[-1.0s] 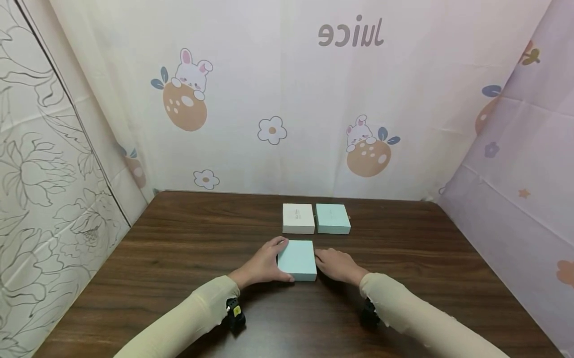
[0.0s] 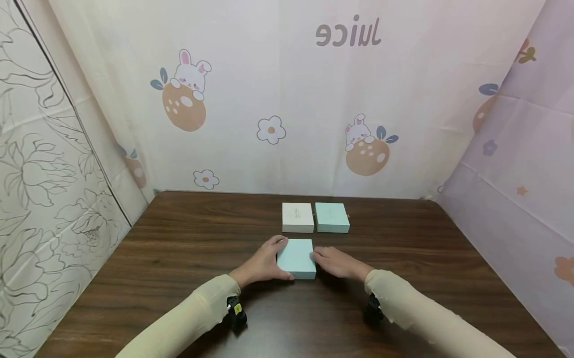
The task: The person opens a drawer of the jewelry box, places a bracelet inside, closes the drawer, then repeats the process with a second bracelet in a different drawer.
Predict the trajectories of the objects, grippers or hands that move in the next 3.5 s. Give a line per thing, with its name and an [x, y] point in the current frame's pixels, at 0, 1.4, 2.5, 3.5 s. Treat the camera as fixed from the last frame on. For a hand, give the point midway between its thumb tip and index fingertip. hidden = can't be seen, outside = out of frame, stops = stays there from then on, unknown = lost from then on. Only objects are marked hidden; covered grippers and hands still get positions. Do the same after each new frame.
light blue jewelry box: [296, 258] [263, 233] [258, 213] hidden
left hand: [300, 257] [266, 232] [259, 211] unknown
right hand: [323, 260] [287, 235] [280, 218] unknown

